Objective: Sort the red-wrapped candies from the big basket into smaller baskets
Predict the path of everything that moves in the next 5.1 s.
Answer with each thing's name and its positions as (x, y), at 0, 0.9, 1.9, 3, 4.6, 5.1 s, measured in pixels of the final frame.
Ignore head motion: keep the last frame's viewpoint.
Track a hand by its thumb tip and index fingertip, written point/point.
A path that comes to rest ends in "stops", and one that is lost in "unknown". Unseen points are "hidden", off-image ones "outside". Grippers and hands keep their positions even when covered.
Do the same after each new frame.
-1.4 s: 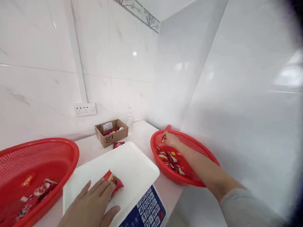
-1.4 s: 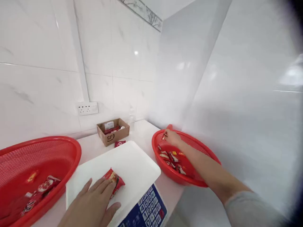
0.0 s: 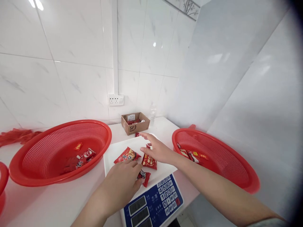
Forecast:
red snack packet with noodle picture: (127, 156) (129, 154) (128, 153) (137, 159) (128, 156) (128, 156)
red and black candy packet: (143, 177) (142, 175) (142, 168) (143, 169) (140, 168) (140, 168)
red packet with yellow dots: (150, 161) (154, 156) (149, 165) (152, 163) stops
left hand: (141, 177)/(146, 170) (140, 174)/(141, 161) (136, 168)/(141, 152) (146, 169)/(141, 150) unknown
right hand: (142, 149)/(139, 134) (141, 145)/(136, 139) (143, 172)/(139, 153) (178, 174)/(174, 173) (177, 179)/(172, 178) (176, 180)/(172, 178)

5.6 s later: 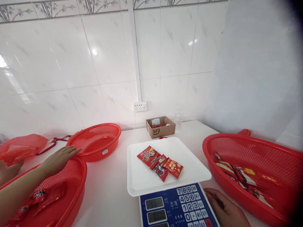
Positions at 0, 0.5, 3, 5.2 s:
red snack packet with noodle picture: (149, 155) (149, 155) (154, 152) (110, 148)
red and black candy packet: (160, 169) (160, 169) (158, 156) hidden
red packet with yellow dots: (173, 167) (173, 167) (160, 153) (108, 142)
left hand: (68, 157)/(80, 151) (105, 154)/(110, 150) (162, 151)/(161, 150) unknown
right hand: (205, 194)/(202, 192) (206, 195)/(202, 193) (161, 149)/(157, 147) unknown

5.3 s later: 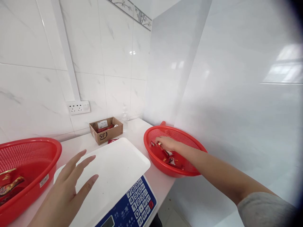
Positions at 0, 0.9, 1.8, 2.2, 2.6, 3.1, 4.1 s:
red packet with cartoon figure: hidden (98, 163) (98, 166) (89, 170) (92, 167) (97, 160) (102, 162)
small flat orange-red packet: hidden (83, 194) (70, 207) (70, 207) (70, 207) (70, 207) (89, 185)
red and white candy packet: hidden (115, 176) (112, 179) (112, 179) (112, 179) (112, 179) (122, 168)
left hand: (92, 174)/(92, 157) (98, 187)/(102, 167) (94, 183)/(98, 163) (81, 164)/(80, 151) (84, 166)/(82, 152) (62, 162)/(38, 148) (65, 164)/(46, 147)
right hand: (155, 142)/(155, 141) (113, 174)/(103, 163) (103, 167)/(89, 164) (90, 160)/(92, 167) (89, 156)/(93, 162) (93, 151)/(95, 156) (92, 202)/(88, 183)

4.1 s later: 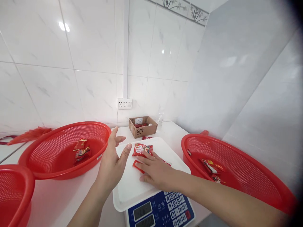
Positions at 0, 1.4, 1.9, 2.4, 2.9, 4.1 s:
dark red packet with gold lettering: hidden hidden hidden hidden (188, 150) (150, 173)
small red candy packet: hidden hidden hidden hidden (199, 142) (161, 157)
left hand: (129, 143)/(116, 128) (140, 164)/(141, 151) (140, 165)/(142, 152) (140, 166)/(142, 152) (142, 167)/(144, 152) (150, 176)/(147, 163)
right hand: (139, 181)/(133, 164) (210, 173)/(203, 156) unknown

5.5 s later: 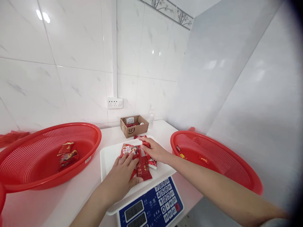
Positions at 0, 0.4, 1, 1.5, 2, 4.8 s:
small flat orange-red packet: (134, 166) (134, 166) (131, 171) hidden hidden (129, 172)
dark red packet with gold lettering: (144, 168) (144, 168) (141, 174) stops
small red candy packet: (146, 146) (144, 143) (140, 148) (138, 144) (136, 146) hidden
right hand: (141, 145)/(138, 138) (141, 138)/(138, 133) (136, 141)/(133, 134) (138, 135)/(135, 132) (133, 136)/(131, 134) unknown

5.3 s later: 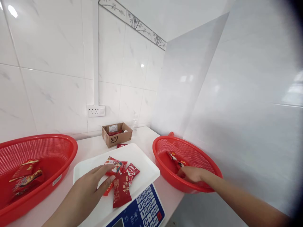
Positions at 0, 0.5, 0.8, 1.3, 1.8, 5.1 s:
small dark red candy: (181, 172) (160, 159) (147, 151) (126, 166) hidden (125, 175)
left hand: (109, 175)/(114, 166) (111, 176)/(116, 167) (112, 176)/(116, 167) (112, 189)/(116, 170) (113, 193)/(116, 172) unknown

